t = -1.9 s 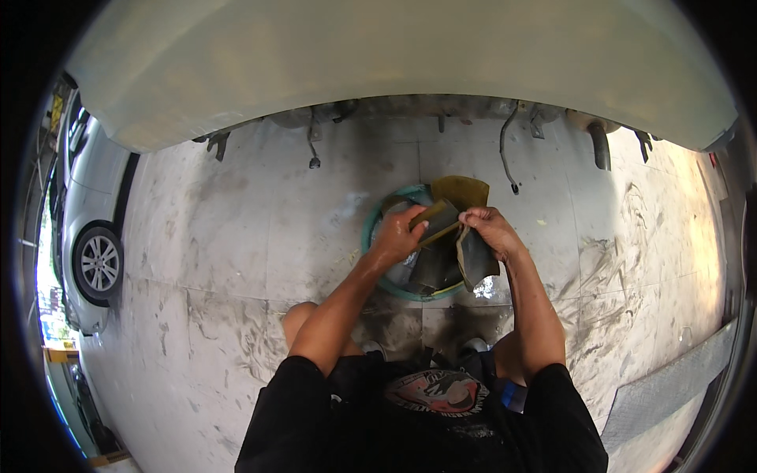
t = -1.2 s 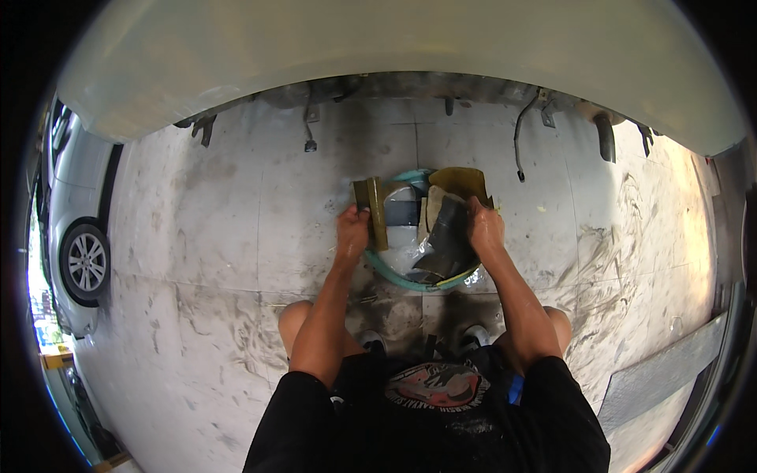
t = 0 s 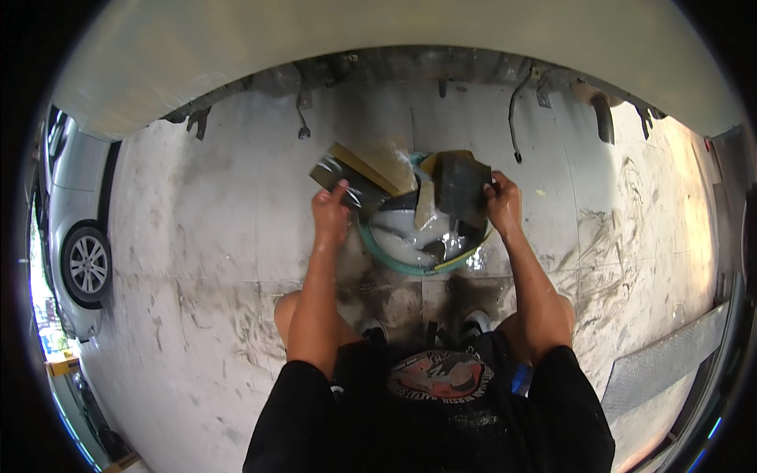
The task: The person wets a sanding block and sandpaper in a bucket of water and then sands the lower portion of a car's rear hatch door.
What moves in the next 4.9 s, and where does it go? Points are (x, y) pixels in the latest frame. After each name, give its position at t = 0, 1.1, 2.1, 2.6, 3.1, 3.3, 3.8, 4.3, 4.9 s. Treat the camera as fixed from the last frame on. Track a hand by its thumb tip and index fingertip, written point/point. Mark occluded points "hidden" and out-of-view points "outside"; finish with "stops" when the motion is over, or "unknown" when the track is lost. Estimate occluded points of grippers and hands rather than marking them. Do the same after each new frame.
folded olive and black sandpaper: (358, 175) (349, 188) (353, 187) (350, 189) (349, 186) (344, 183) (341, 185) (338, 191) (352, 188)
dark gray sandpaper sheet: (461, 189) (405, 223) (409, 226) (415, 216) (425, 203) (393, 234) (402, 249) stops
beige-backed sandpaper sheet: hidden hidden hidden hidden hidden (440, 198) (434, 205) (435, 203) (458, 188)
left hand: (343, 185)/(345, 187) (332, 188)/(339, 181) (336, 189)/(343, 182) (337, 189)/(344, 181) (334, 186)/(341, 178) (329, 186)/(336, 177) (327, 186)/(333, 176) (323, 191)/(329, 182) (336, 189)/(344, 182)
right hand: (483, 187)/(484, 176) (437, 212)/(437, 204) (430, 222)/(422, 214) (436, 207)/(428, 197) (446, 199)/(440, 192) (424, 240)/(413, 233) (436, 215)/(442, 191) (440, 210)/(449, 188) (476, 174)/(471, 167)

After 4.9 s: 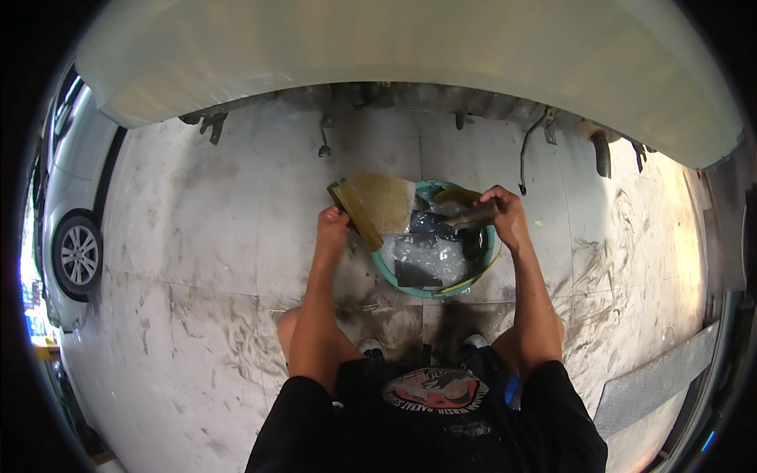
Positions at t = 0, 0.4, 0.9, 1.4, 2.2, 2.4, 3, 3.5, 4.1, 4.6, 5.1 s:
folded olive and black sandpaper: (365, 210) (392, 234) (385, 218) (413, 250) (419, 258) (419, 253) (405, 241) (405, 242) (416, 246) (436, 239) (433, 247)
beige-backed sandpaper sheet: (470, 216) (427, 236) (451, 219) (440, 224) (440, 226) (442, 224) (422, 212) (420, 208) (390, 196) (420, 247) (422, 252)
left hand: (351, 210)/(358, 204) (390, 224)/(402, 222) (374, 209)/(369, 205) (414, 221)/(415, 229) (425, 226)/(418, 246) (426, 230)/(422, 237) (407, 216)/(404, 212) (400, 213)/(401, 217) (390, 212)/(388, 223) (418, 222)/(420, 227) (414, 220)/(425, 223)
right hand: (485, 205)/(480, 197) (437, 223)/(441, 215) (464, 207)/(463, 204) (453, 208)/(450, 211) (458, 209)/(455, 215) (454, 213)/(454, 219) (445, 228)/(446, 215) (440, 231)/(443, 213) (426, 241)/(433, 226) (440, 225)/(454, 216) (434, 228)/(452, 227)

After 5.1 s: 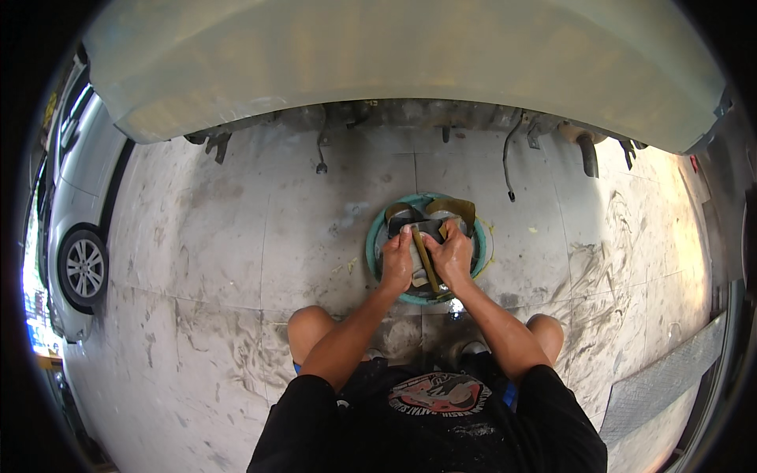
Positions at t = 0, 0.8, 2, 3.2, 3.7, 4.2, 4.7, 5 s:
folded olive and black sandpaper: (426, 254) (426, 247) (403, 243) (391, 226) (393, 221) (422, 237) (417, 270) (414, 276)
left hand: (406, 229)/(418, 232) (404, 228)/(408, 243) (389, 218)/(393, 217) (377, 215)/(382, 213) (377, 219)/(376, 225) (416, 234)/(408, 227) (409, 252)/(404, 256) (401, 251)/(399, 254)
right hand: (425, 235)/(442, 234) (437, 225)/(438, 231) (432, 254)/(427, 252) (410, 278)/(401, 263) (405, 268)/(408, 268) (433, 235)/(443, 230) (428, 252)/(434, 253) (427, 252)/(429, 254)

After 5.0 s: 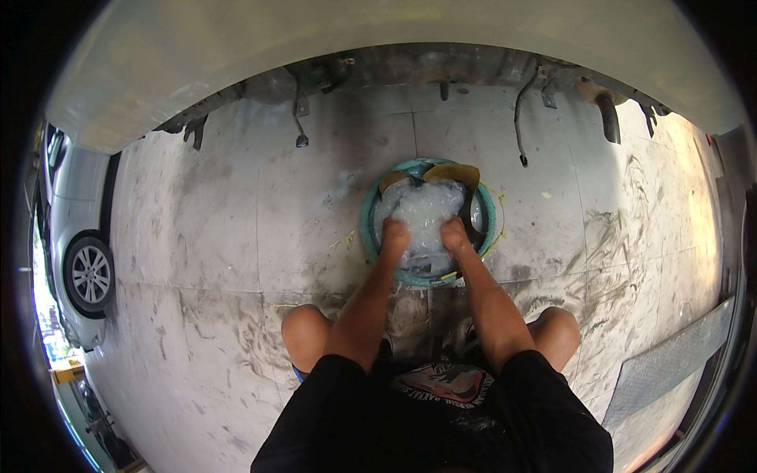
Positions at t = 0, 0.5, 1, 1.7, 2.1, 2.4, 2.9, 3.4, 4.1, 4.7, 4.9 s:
folded olive and black sandpaper: (425, 246) (433, 223) (396, 223) (376, 215) (392, 187) (403, 185) (412, 187) (427, 217) (430, 230) (447, 225) (458, 225)
black sanding block: (453, 212) (453, 212) (453, 212) (379, 212) (386, 203) (400, 199) (412, 203) (429, 237) (430, 244) (445, 237) (452, 242)
left hand: (410, 218)/(407, 221) (421, 202)/(406, 207) (396, 213)/(402, 211) (370, 206)/(386, 193) (354, 190)/(397, 167) (387, 192)/(416, 175) (401, 191)/(422, 175) (418, 200)/(415, 186) (413, 204)/(411, 202) (406, 205)/(403, 197) (394, 189)/(393, 180)
right hand: (438, 220)/(441, 221) (448, 207)/(449, 211) (412, 227)/(410, 209) (401, 219)/(397, 179) (405, 215)/(408, 175) (413, 210)/(419, 171) (421, 208)/(425, 174) (418, 223)/(418, 193) (408, 218)/(411, 199) (435, 215)/(438, 200) (443, 220)/(442, 192)

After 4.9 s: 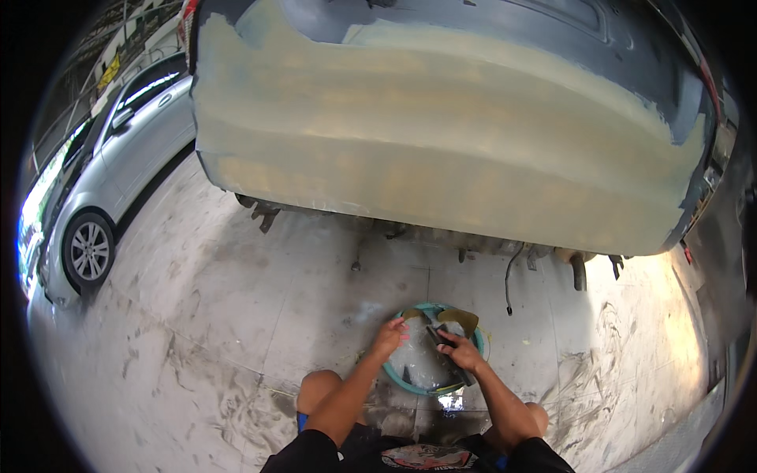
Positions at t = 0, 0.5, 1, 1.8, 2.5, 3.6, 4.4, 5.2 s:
folded olive and black sandpaper: (448, 354) (601, 226) (470, 201) (644, 235) (601, 205) (579, 197) (406, 344) (645, 220)
black sanding block: (448, 354) (601, 227) (475, 202) (643, 236) (607, 210) (587, 199) (411, 344) (645, 220)
left hand: (403, 323)/(402, 317) (376, 312)/(377, 306) (347, 253)/(338, 222) (402, 194)/(400, 146) (393, 189)/(388, 143) (390, 192)/(380, 140) (396, 194)/(374, 144) (373, 177)/(379, 134)
right hand: (439, 348)/(440, 329) (566, 242)/(594, 215) (470, 214)/(473, 187) (622, 234)/(650, 226) (594, 223)/(624, 205) (560, 213)/(586, 194) (412, 346)/(413, 334) (622, 220)/(650, 213)

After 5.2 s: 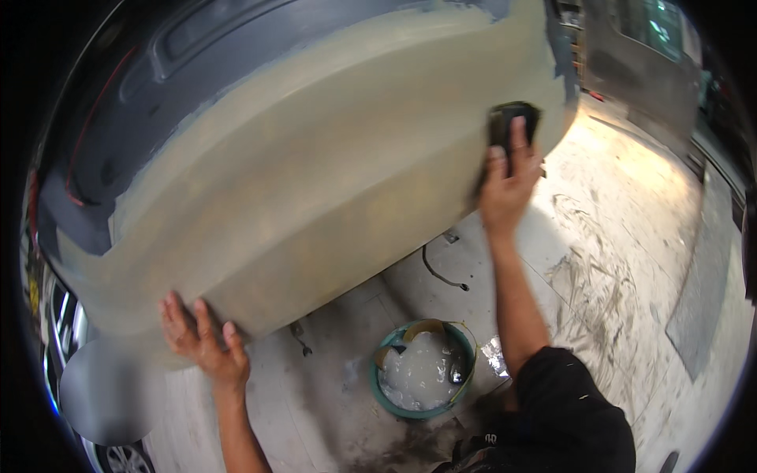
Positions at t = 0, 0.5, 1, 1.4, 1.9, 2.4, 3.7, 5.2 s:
folded olive and black sandpaper: (511, 135) (485, 173) (363, 227) (396, 211) (441, 197) (415, 224) (244, 313) (434, 251)
black sanding block: (511, 135) (485, 174) (365, 227) (396, 211) (440, 199) (415, 226) (245, 313) (437, 253)
left hand: (224, 325)/(196, 295) (200, 339)/(197, 314) (197, 351)/(162, 330) (152, 365)/(126, 345) (173, 347)/(147, 326) (171, 349)/(145, 325) (169, 345)/(152, 323) (174, 335)/(162, 313)
right hand: (485, 156)/(511, 124) (447, 188)/(477, 156) (345, 252)/(353, 222) (368, 229)/(384, 196) (413, 212)/(439, 180) (383, 244)/(407, 218) (265, 317)/(234, 306) (412, 272)/(436, 241)

